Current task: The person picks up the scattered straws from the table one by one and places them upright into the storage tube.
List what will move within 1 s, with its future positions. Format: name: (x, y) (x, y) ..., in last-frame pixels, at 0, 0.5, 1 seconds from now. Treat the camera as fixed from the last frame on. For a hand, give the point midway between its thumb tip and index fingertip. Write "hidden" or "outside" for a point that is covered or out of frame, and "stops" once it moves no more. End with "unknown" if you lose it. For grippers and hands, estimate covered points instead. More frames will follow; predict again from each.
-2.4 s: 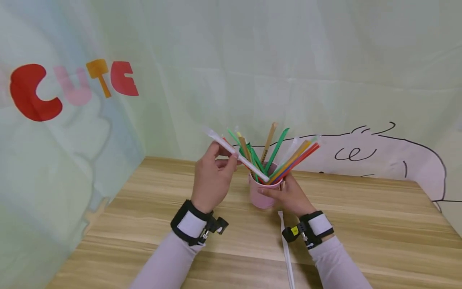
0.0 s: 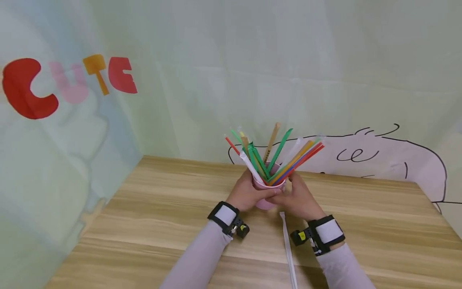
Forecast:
right hand: (262, 180) (276, 220) (278, 242)

